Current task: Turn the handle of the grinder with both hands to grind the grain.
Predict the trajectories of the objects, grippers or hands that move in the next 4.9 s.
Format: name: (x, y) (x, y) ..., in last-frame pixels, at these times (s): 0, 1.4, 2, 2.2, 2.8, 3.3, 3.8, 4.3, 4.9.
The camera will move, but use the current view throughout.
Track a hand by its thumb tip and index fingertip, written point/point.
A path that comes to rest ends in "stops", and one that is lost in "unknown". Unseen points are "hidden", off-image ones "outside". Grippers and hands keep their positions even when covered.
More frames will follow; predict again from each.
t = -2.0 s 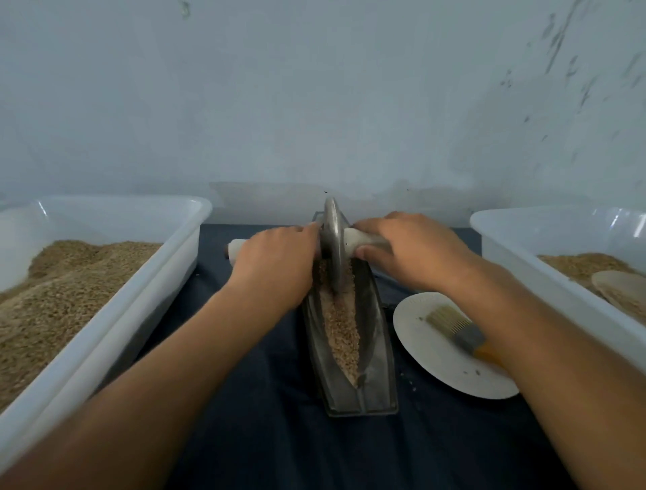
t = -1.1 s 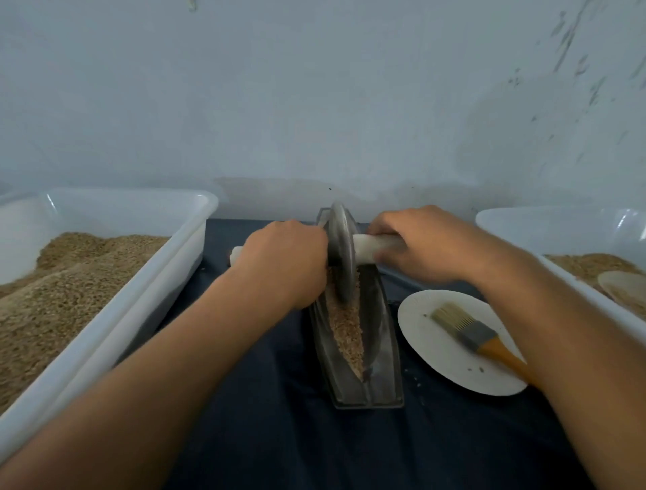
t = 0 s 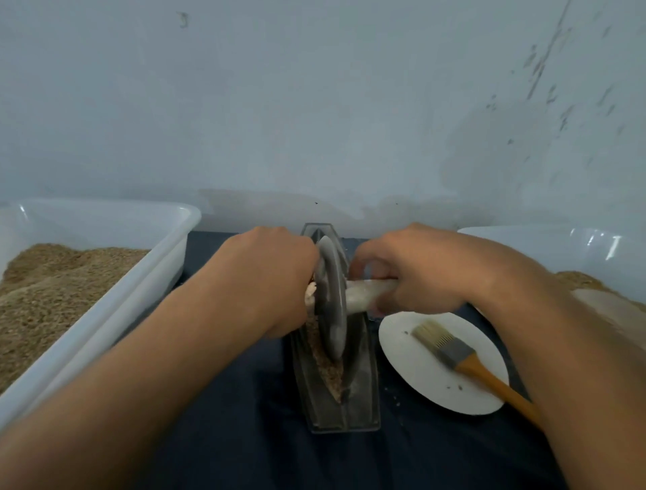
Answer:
metal grinding wheel with white handles: (331, 296) (320, 261) (327, 281) (327, 255) (325, 292) (327, 265) (327, 286) (324, 264) (330, 297)
left hand: (305, 292)/(291, 286) (297, 269)/(300, 256) (299, 277)/(296, 273) (297, 263)/(306, 250) (301, 287)/(289, 283) (301, 270)/(302, 256) (303, 284)/(293, 279) (299, 273)/(301, 258) (301, 299)/(291, 291)
right hand: (368, 312)/(348, 279) (349, 259)/(338, 243) (353, 286)/(344, 273) (354, 259)/(337, 244) (353, 308)/(346, 278) (348, 270)/(342, 253) (350, 294)/(342, 277) (343, 269)/(343, 255) (372, 319)/(357, 292)

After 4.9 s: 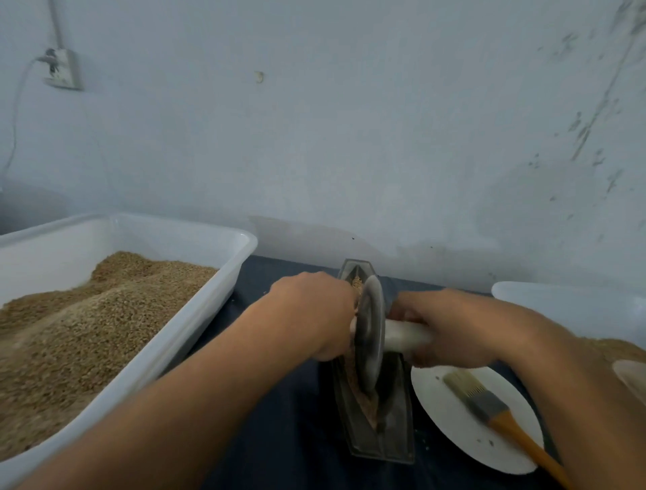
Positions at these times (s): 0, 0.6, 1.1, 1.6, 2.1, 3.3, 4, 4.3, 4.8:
metal grinding wheel with white handles: (370, 332) (367, 301) (370, 301) (374, 339) (367, 312) (379, 339) (374, 288) (373, 297) (380, 341)
left hand: (344, 331)/(337, 322) (318, 308)/(326, 280) (317, 298)/(326, 283) (317, 341)/(327, 311) (317, 307)/(325, 291) (319, 334)/(335, 308) (334, 272)/(340, 266) (334, 285)/(341, 271) (310, 343)/(336, 314)
right hand: (409, 359)/(396, 331) (399, 316)/(397, 292) (400, 318)/(397, 296) (407, 347)/(404, 327) (405, 327)/(400, 298) (412, 354)/(409, 341) (397, 312)/(398, 285) (399, 316)/(401, 293) (416, 344)/(408, 331)

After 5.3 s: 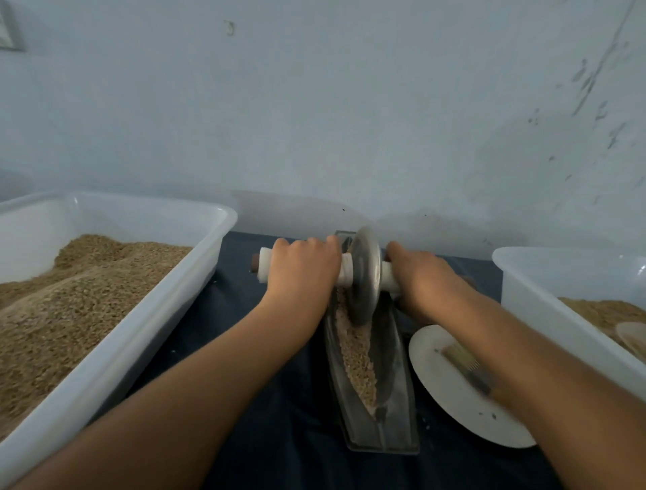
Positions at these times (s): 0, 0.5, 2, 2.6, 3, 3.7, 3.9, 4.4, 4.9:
metal grinding wheel with white handles: (365, 274) (364, 275) (351, 267) (376, 322) (361, 278) (358, 280) (372, 309) (362, 294) (359, 259)
left hand: (315, 260)/(325, 252) (314, 268)/(325, 249) (306, 273)/(314, 254) (303, 315)/(331, 297) (307, 271)/(318, 260) (305, 287)/(315, 266) (311, 299)/(327, 276) (305, 289)/(316, 273) (311, 255)/(318, 243)
right hand: (395, 295)/(391, 262) (394, 297)/(398, 271) (392, 271)/(385, 254) (430, 329)/(412, 317) (397, 293)/(394, 269) (399, 284)/(391, 262) (414, 320)/(410, 304) (406, 303)/(398, 283) (395, 273)/(387, 254)

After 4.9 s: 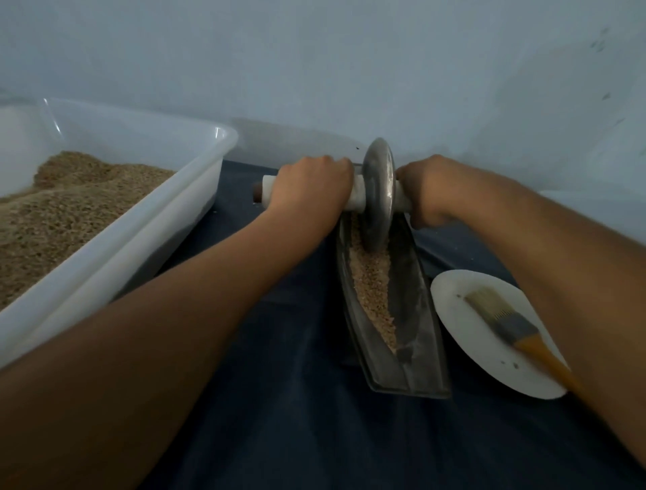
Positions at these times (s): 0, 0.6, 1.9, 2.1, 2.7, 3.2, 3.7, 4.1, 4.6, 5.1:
metal grinding wheel with white handles: (378, 194) (395, 258) (397, 252) (392, 256) (364, 195) (391, 246) (382, 227) (384, 193) (393, 239) (386, 231)
left hand: (324, 186)/(332, 173) (327, 239)/(347, 226) (314, 246)/(350, 219) (309, 252)/(341, 237) (315, 195)/(327, 182) (319, 245)/(351, 215) (325, 209)/(339, 192) (337, 174)/(343, 161) (333, 221)/(350, 198) (334, 208)/(342, 192)
right hand: (417, 213)/(410, 192) (450, 254)/(430, 240) (446, 255)/(438, 246) (443, 254)/(431, 241) (404, 198)/(395, 184) (437, 245)/(429, 241) (434, 242)/(427, 220) (411, 223)/(407, 197) (439, 242)/(428, 224) (427, 255)/(407, 208)

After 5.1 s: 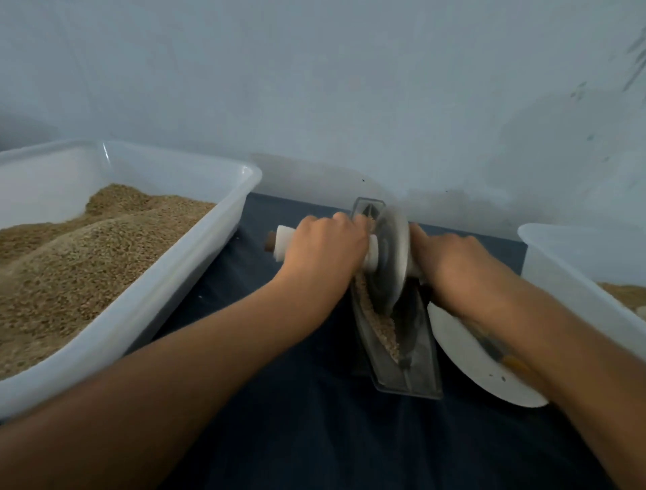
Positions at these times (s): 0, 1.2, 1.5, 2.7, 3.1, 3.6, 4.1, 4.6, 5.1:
metal grinding wheel with white handles: (389, 257) (396, 278) (385, 250) (384, 280) (379, 245) (385, 233) (399, 276) (386, 255) (384, 230)
left hand: (343, 236)/(351, 222) (337, 267)/(359, 245) (340, 238)/(352, 222) (328, 282)/(347, 262) (334, 238)/(344, 225) (345, 216)/(352, 203) (333, 264)/(354, 240) (336, 237)/(348, 225) (342, 213)/(349, 204)
right hand: (425, 278)/(407, 236) (440, 279)/(422, 265) (421, 267)/(401, 220) (430, 287)/(422, 262) (416, 252)/(399, 217) (412, 244)/(409, 217) (437, 280)/(430, 269) (430, 264)/(419, 241) (414, 245)/(410, 217)

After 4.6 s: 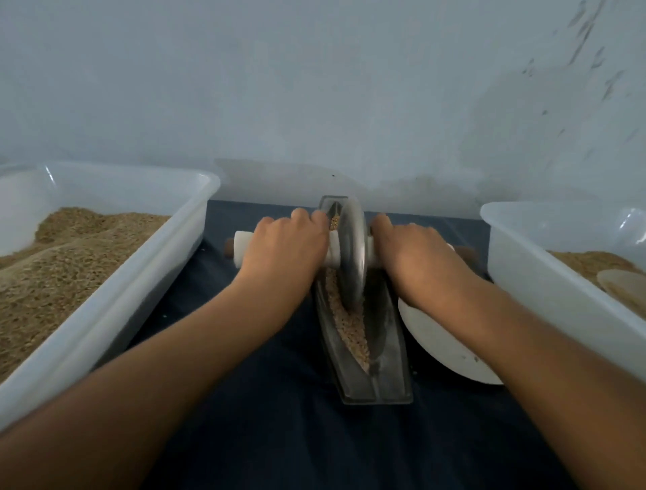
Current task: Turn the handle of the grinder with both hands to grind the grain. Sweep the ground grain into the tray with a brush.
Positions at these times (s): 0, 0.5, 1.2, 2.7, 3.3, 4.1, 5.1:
metal grinding wheel with white handles: (352, 252) (350, 225) (357, 278) (353, 276) (265, 271) (226, 265) (230, 283)
orange-handled brush: (471, 331) (471, 331) hidden hidden hidden (498, 344) (441, 266)
left hand: (300, 239)/(311, 225) (305, 213)/(312, 203) (289, 277)/(310, 256) (296, 287)/(297, 263) (305, 352)/(284, 347) (250, 316)/(247, 316) (264, 308)/(240, 330)
right hand: (396, 255)/(384, 233) (382, 237)/(375, 210) (405, 277)/(385, 263) (414, 299)/(388, 268) (370, 190)/(326, 148) (504, 333)/(509, 321) (450, 279)/(453, 268)

